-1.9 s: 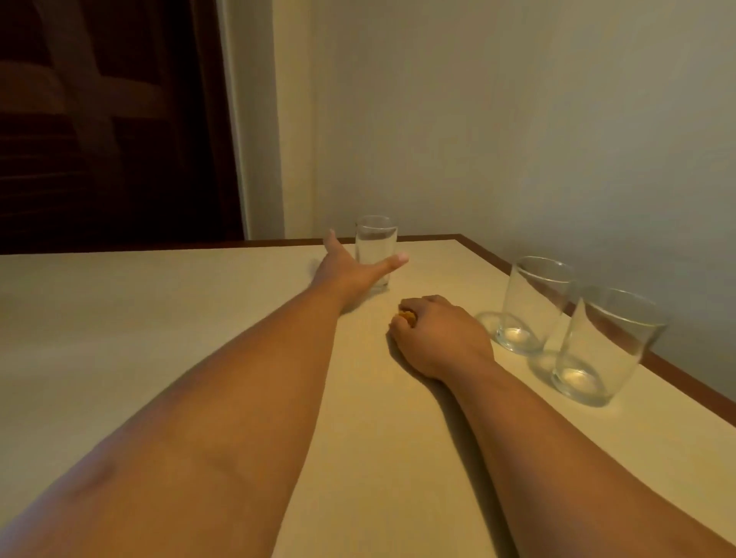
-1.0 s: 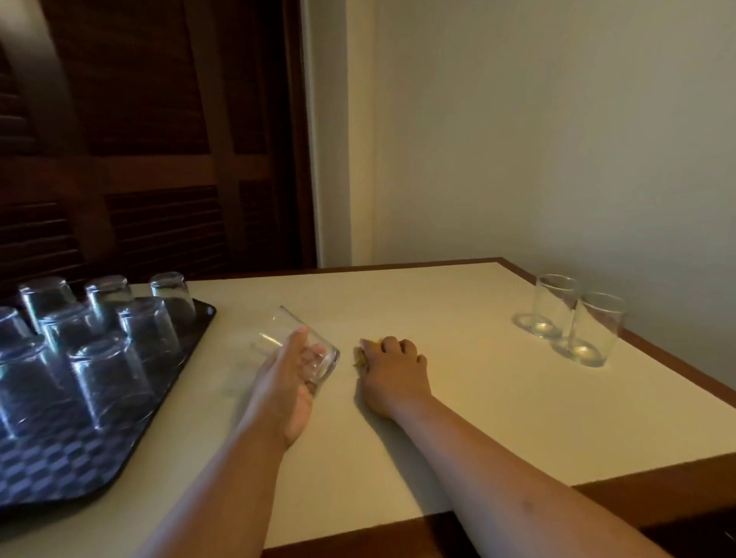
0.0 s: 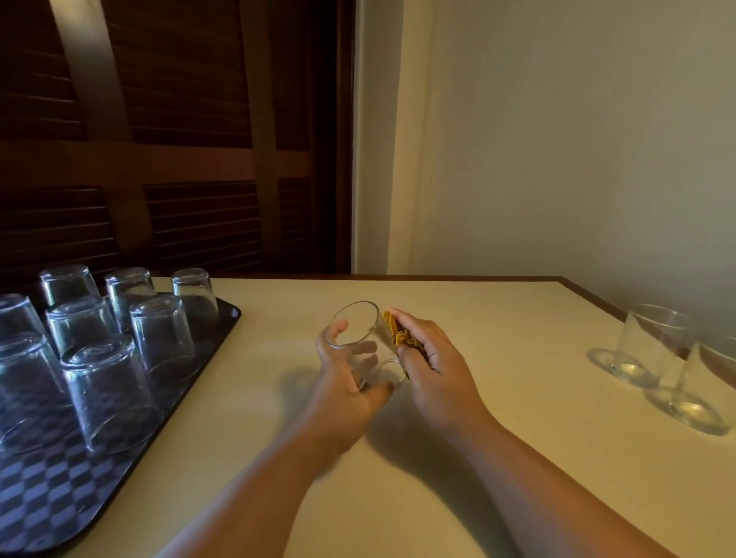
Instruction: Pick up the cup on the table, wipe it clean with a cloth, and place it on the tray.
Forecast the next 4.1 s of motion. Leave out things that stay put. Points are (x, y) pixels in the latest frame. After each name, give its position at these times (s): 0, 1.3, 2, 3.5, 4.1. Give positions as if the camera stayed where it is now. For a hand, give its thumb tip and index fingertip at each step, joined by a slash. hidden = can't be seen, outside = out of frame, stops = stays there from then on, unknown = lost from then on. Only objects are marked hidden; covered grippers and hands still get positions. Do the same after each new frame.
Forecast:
clear drinking glass: (366, 345) (366, 343) (351, 326) (378, 334) (374, 335)
yellow cloth: (401, 336) (398, 331) (429, 337) (416, 329) (407, 329)
left hand: (391, 384)/(357, 322) (391, 372)/(365, 330) (385, 357)/(333, 310) (403, 378)/(361, 307) (388, 378)/(365, 311)
right hand: (401, 342)/(386, 304) (396, 331)/(393, 297) (419, 338)/(410, 326) (419, 325)/(404, 290) (407, 330)/(401, 288)

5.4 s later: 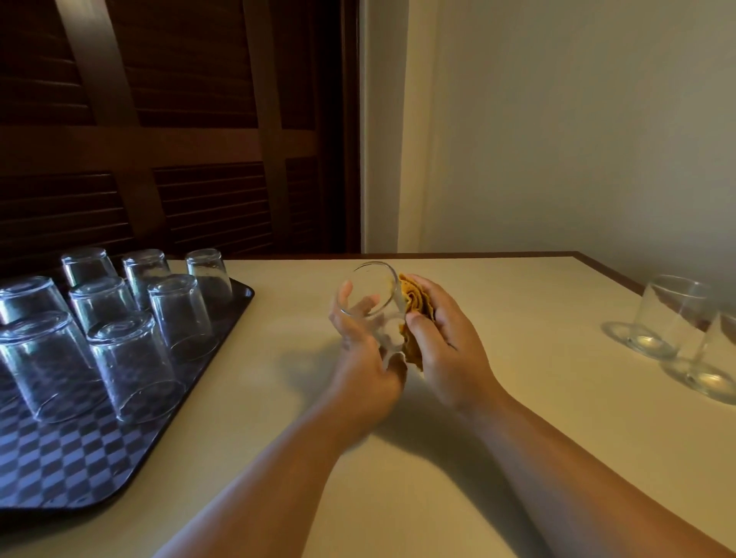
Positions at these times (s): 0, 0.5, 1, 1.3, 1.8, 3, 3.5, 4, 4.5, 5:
clear drinking glass: (378, 308) (392, 316) (384, 314) (394, 309) (384, 313) (394, 313) (384, 314) (384, 319) (389, 303) (395, 325)
yellow cloth: (415, 313) (423, 304) (424, 312) (431, 306) (418, 308) (427, 306) (421, 312) (415, 311) (427, 319) (427, 309)
left hand: (397, 348)/(365, 275) (419, 369)/(382, 293) (418, 361)/(362, 283) (411, 356)/(367, 277) (401, 350)/(372, 279) (407, 359)/(360, 279) (416, 357)/(369, 287) (411, 359)/(363, 283) (406, 354)/(358, 279) (432, 366)/(393, 310)
right hand: (410, 313)/(397, 280) (419, 303)/(402, 274) (420, 305)/(400, 294) (428, 302)/(408, 282) (412, 306)/(399, 276) (419, 298)/(404, 277) (417, 303)/(401, 283) (410, 306)/(402, 272) (420, 303)/(405, 282) (437, 287)/(409, 273)

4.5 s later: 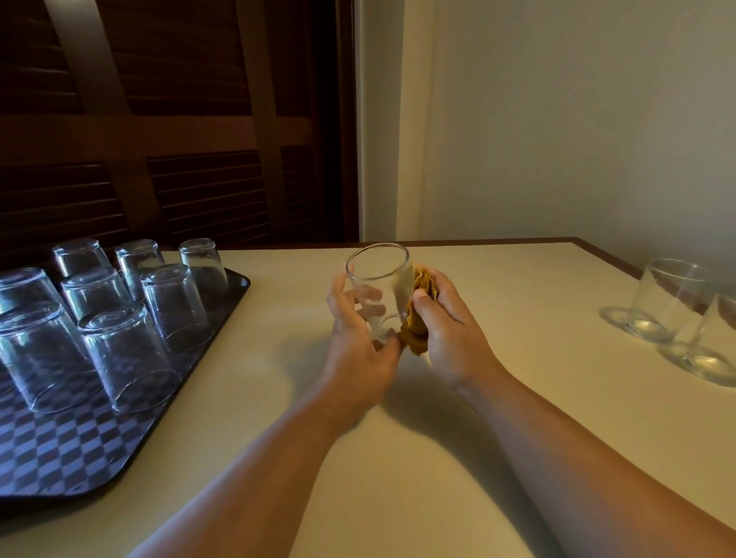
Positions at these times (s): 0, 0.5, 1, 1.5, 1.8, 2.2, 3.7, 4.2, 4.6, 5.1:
clear drinking glass: (382, 290) (388, 312) (376, 321) (385, 322) (379, 335) (380, 335) (369, 323) (377, 333) (372, 324) (382, 328)
yellow cloth: (420, 305) (420, 294) (417, 304) (425, 332) (414, 316) (416, 320) (403, 329) (412, 315) (412, 311) (418, 305)
left hand: (399, 340)/(350, 266) (425, 352)/(386, 296) (372, 336)/(374, 286) (375, 335)/(382, 286) (388, 356)/(384, 313) (380, 349)/(378, 298) (377, 334)/(366, 290) (387, 347)/(378, 298) (377, 338)/(367, 289) (389, 345)/(377, 298)
right hand: (413, 289)/(398, 268) (429, 272)/(401, 259) (389, 307)/(394, 291) (395, 316)/(397, 333) (393, 314)/(396, 321) (393, 316)/(398, 323) (382, 315)/(381, 327) (392, 323)/(395, 322) (388, 313)/(393, 318) (394, 308)/(400, 313)

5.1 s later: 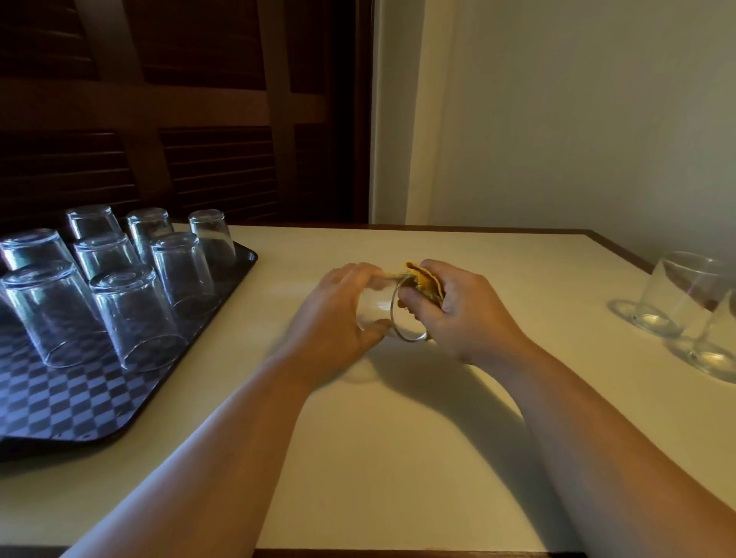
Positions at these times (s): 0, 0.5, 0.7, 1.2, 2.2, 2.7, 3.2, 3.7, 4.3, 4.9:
clear drinking glass: (386, 305) (385, 295) (372, 294) (382, 303) (380, 303) (375, 298) (352, 265) (371, 302) (383, 300) (392, 298)
yellow cloth: (423, 283) (428, 283) (406, 304) (417, 284) (420, 287) (396, 332) (392, 287) (392, 287) (406, 282) (425, 279)
left hand: (392, 322)/(383, 275) (384, 304)/(373, 264) (372, 301)/(361, 261) (383, 311)/(371, 266) (384, 311)/(375, 267) (368, 300)/(360, 255) (360, 252)/(381, 272) (390, 318)/(372, 276) (400, 323)/(382, 275) (406, 326)/(390, 277)
right hand: (399, 285)/(405, 290) (404, 272)/(404, 277) (382, 290)/(382, 299) (392, 288)/(396, 283) (397, 283)/(399, 293) (372, 306)/(362, 321) (372, 299)/(383, 290) (397, 285)/(381, 277) (407, 271)/(407, 285) (413, 264)/(416, 280)

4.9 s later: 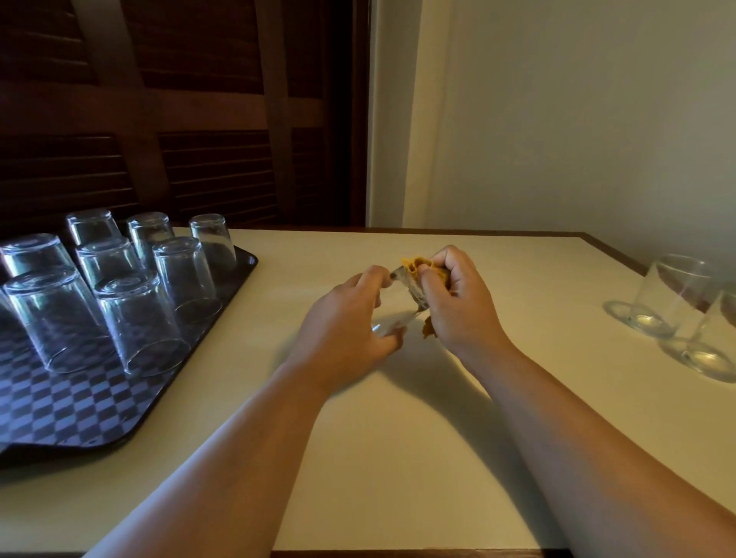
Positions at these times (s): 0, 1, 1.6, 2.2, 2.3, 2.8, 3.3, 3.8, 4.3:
clear drinking glass: (393, 301) (395, 302) (402, 303) (302, 323) (280, 345) (66, 362) (80, 378) stops
yellow cloth: (427, 282) (425, 280) (429, 279) (368, 362) (352, 383) (288, 429) (302, 447) outside outside
left hand: (407, 328)/(391, 280) (411, 327)/(392, 279) (419, 328)/(400, 280) (341, 314)/(302, 314) (310, 346)/(288, 344) (107, 370)/(24, 351) (146, 419)/(35, 336) (600, 454)/(559, 395) (684, 322)/(619, 262)
right hand: (415, 268)/(417, 283) (418, 267)/(421, 283) (427, 265)/(428, 280) (371, 375)/(364, 357) (343, 405)/(346, 383) (272, 451)/(282, 419) (276, 462)/(291, 433) (732, 441)/outside (735, 396)/outside

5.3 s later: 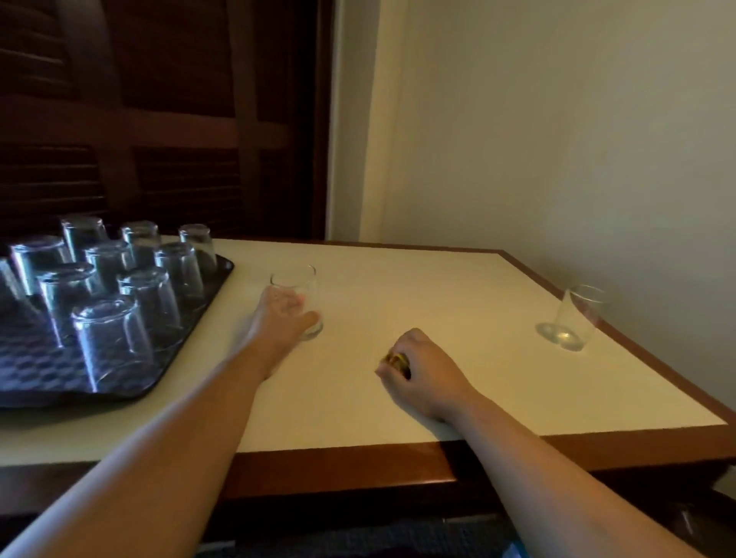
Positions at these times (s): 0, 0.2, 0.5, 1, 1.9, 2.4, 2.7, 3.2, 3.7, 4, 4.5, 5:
clear drinking glass: (298, 300) (290, 292) (292, 287) (329, 281) (329, 285) (328, 279) (332, 276) (328, 286) (328, 277) stops
yellow cloth: (397, 361) (360, 325) (366, 294) (361, 283) (353, 276) (361, 285) (363, 280) (353, 282) (357, 280) (354, 276) (355, 288) (351, 275)
left hand: (326, 315)/(301, 296) (317, 297)/(296, 290) (312, 292)/(286, 275) (343, 313)/(322, 263) (346, 315)/(330, 269) (348, 311)/(329, 267) (341, 309)/(326, 257) (344, 317)/(325, 265) (341, 311)/(324, 260) (337, 316)/(324, 262) (343, 312)/(321, 254) (342, 316)/(316, 249)
right hand: (376, 364)/(395, 374) (348, 325)/(358, 330) (358, 296)/(360, 280) (360, 274)/(346, 258) (353, 269)/(342, 252) (356, 269)/(342, 262) (360, 266)/(346, 256) (352, 268)/(339, 256) (355, 267)/(342, 255) (353, 265)/(342, 250) (353, 267)/(340, 263) (352, 264)/(340, 250)

